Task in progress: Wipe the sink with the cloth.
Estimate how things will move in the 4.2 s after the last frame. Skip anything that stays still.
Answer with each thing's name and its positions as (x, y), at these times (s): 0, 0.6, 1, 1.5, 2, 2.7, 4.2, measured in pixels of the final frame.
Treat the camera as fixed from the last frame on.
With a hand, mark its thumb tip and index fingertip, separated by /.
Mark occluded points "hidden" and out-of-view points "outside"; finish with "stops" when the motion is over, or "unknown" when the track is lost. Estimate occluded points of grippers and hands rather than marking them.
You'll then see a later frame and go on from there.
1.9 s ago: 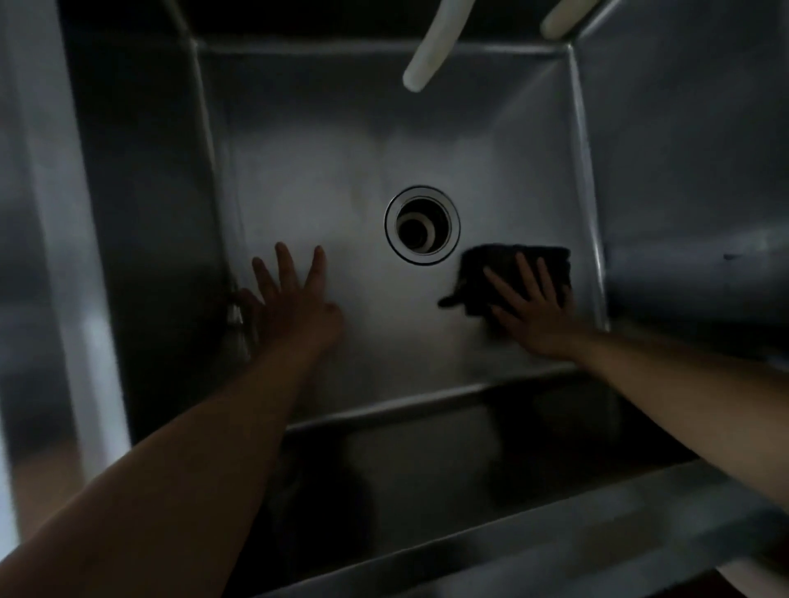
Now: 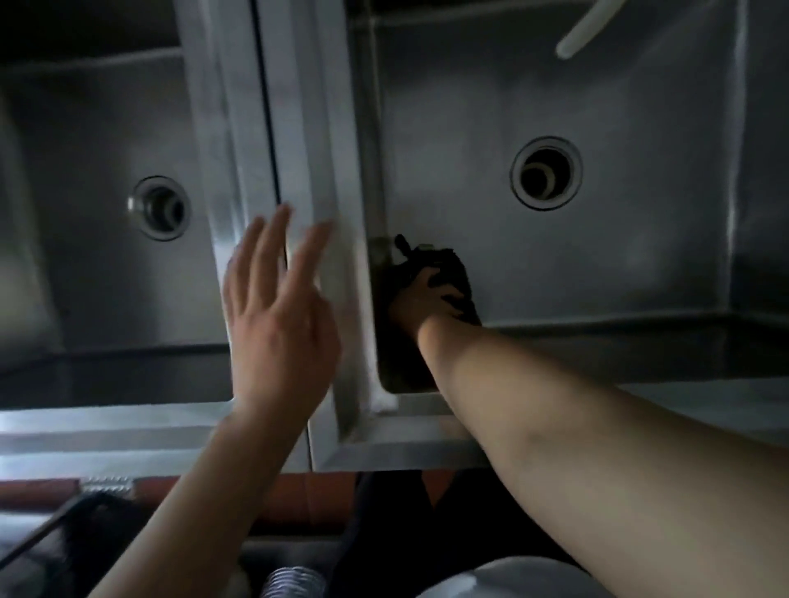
dark gray cleaning cloth: (432, 286) (427, 326) (469, 366) (330, 445) (160, 424) (140, 487) (327, 413)
left hand: (303, 295)/(312, 229) (291, 362)/(285, 305) (306, 370)/(286, 298) (235, 514)/(255, 330) (81, 393)/(71, 319) (35, 455)/outside (249, 428)/(266, 382)
right hand: (411, 286)/(446, 273) (425, 315)/(416, 292) (516, 369)/(451, 364) (400, 525)/(286, 400) (172, 445)/(172, 409) (235, 516)/(214, 429) (381, 411)/(394, 355)

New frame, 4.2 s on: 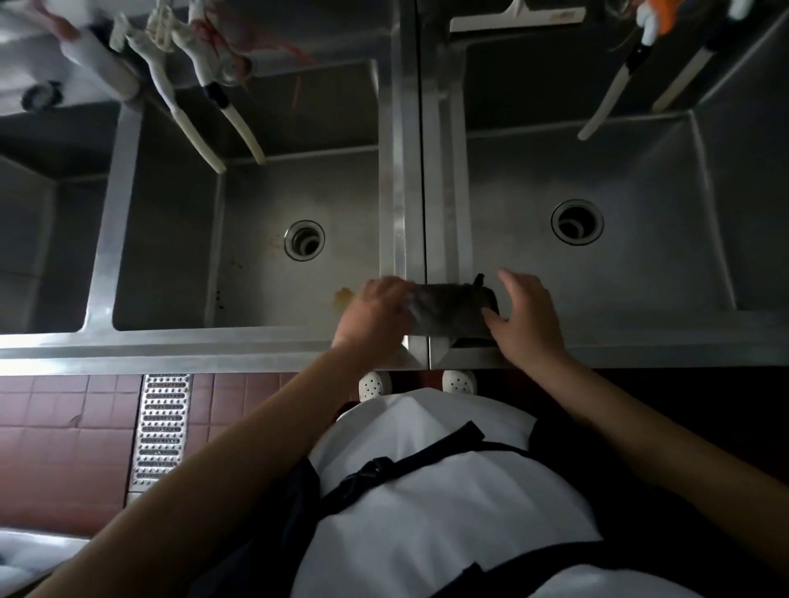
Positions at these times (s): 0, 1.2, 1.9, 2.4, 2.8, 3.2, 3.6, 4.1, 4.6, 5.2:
dark gray cleaning cloth: (451, 309) (278, 202) (294, 162) (340, 211) (348, 148) (352, 151) (357, 222) (353, 146) (284, 163) (353, 186)
left hand: (405, 312)/(416, 287) (302, 223)/(300, 218) (332, 170)/(311, 164) (357, 245)/(363, 230) (376, 166)/(372, 152) (384, 172)/(387, 156) (371, 263)/(384, 247) (382, 169)/(385, 152) (311, 172)/(301, 160) (386, 207)/(387, 185)
right hand: (486, 309)/(494, 275) (364, 151)/(382, 134) (370, 158)/(399, 124) (377, 160)/(400, 123) stops

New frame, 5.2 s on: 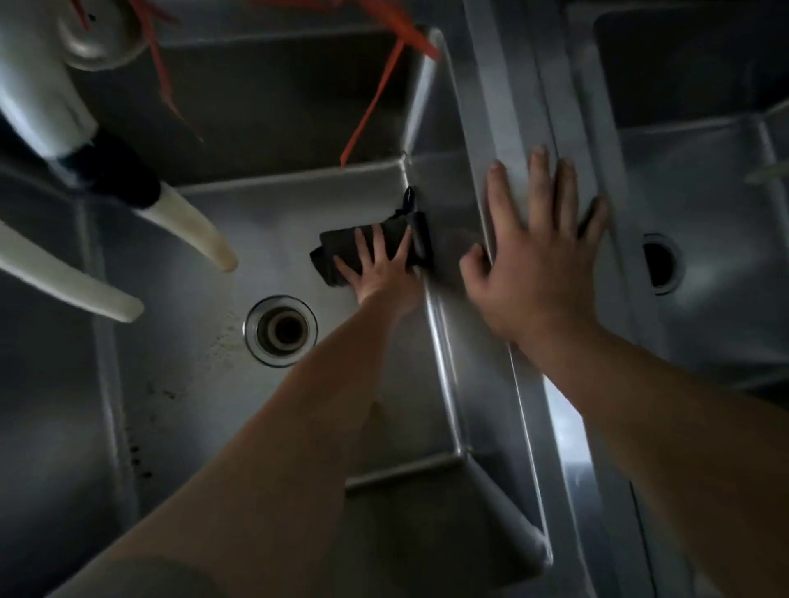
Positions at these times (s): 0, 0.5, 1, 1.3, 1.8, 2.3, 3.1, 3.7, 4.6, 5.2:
dark gray cleaning cloth: (372, 249) (325, 443) (308, 450) (425, 420) (289, 442) (371, 431) (413, 468) (381, 410) (205, 379) (233, 208)
left hand: (413, 267)/(407, 229) (316, 482)/(365, 455) (284, 469)/(343, 458) (414, 460)/(453, 447) (221, 459)/(296, 463) (366, 474)/(401, 419) (230, 534)/(182, 482) outside outside outside
right hand: (476, 246)/(505, 166) (464, 492)/(451, 412) (519, 472)/(520, 404) (523, 469)/(519, 405) (529, 466)/(521, 404) (533, 467)/(524, 404) (530, 491)/(503, 431) (361, 456)/(347, 411) (190, 456)/(180, 411) (173, 242)/(189, 201)

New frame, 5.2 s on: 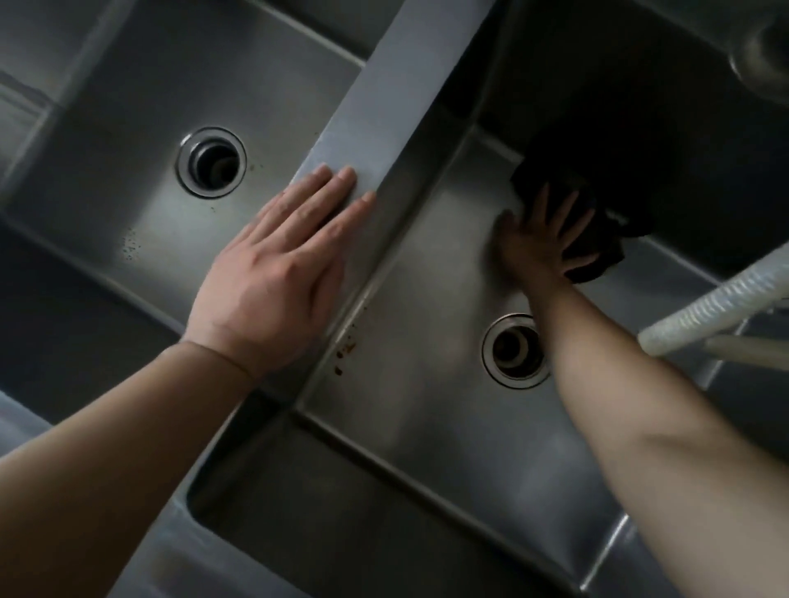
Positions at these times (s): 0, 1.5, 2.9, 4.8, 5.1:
dark gray cleaning cloth: (570, 222) (411, 314) (545, 540) (400, 209) (280, 379)
left hand: (337, 239)/(359, 191) (338, 252)/(364, 186) (347, 576)/(311, 522) (172, 465)/(130, 405) (175, 466)/(128, 407)
right hand: (506, 213)/(542, 189) (356, 353)/(369, 306) (540, 559)/(505, 519) (430, 128)/(356, 140) (288, 343)/(234, 365)

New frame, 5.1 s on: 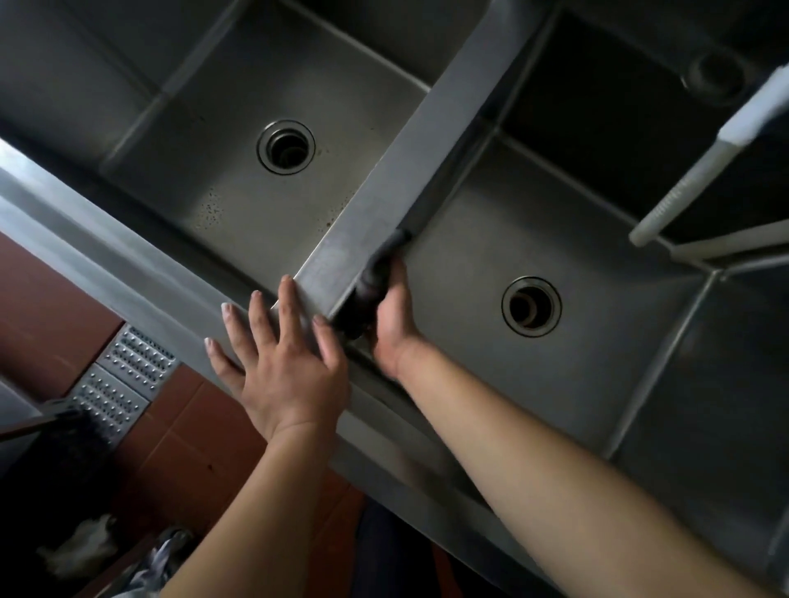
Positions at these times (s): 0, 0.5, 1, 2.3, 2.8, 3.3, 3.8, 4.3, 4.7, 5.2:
dark gray cleaning cloth: (370, 286) (351, 321) outside outside outside outside outside outside hidden outside
left hand: (317, 318)/(282, 280) (314, 321)/(287, 283) (333, 354)/(320, 301) outside outside outside outside outside unknown
right hand: (385, 251)/(338, 273) (351, 316)/(340, 312) outside/(629, 592) outside outside outside unknown

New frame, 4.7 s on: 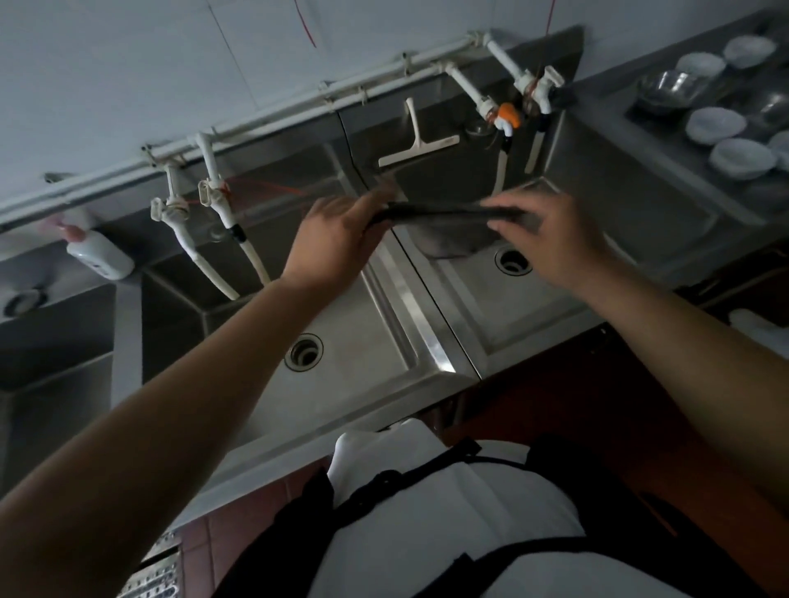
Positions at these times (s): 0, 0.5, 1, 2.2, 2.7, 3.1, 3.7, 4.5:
dark gray cleaning cloth: (450, 227) (455, 361) (454, 347) (40, 549) outside (65, 336) (114, 386) outside
left hand: (388, 216)/(389, 188) (418, 379)/(429, 369) (461, 392)/(437, 348) (40, 540)/(42, 513) outside outside outside outside
right hand: (493, 223)/(483, 192) (497, 369)/(491, 363) (463, 380)/(465, 341) (35, 496)/(17, 465) outside (56, 323)/(58, 319) (118, 396)/(127, 388) outside

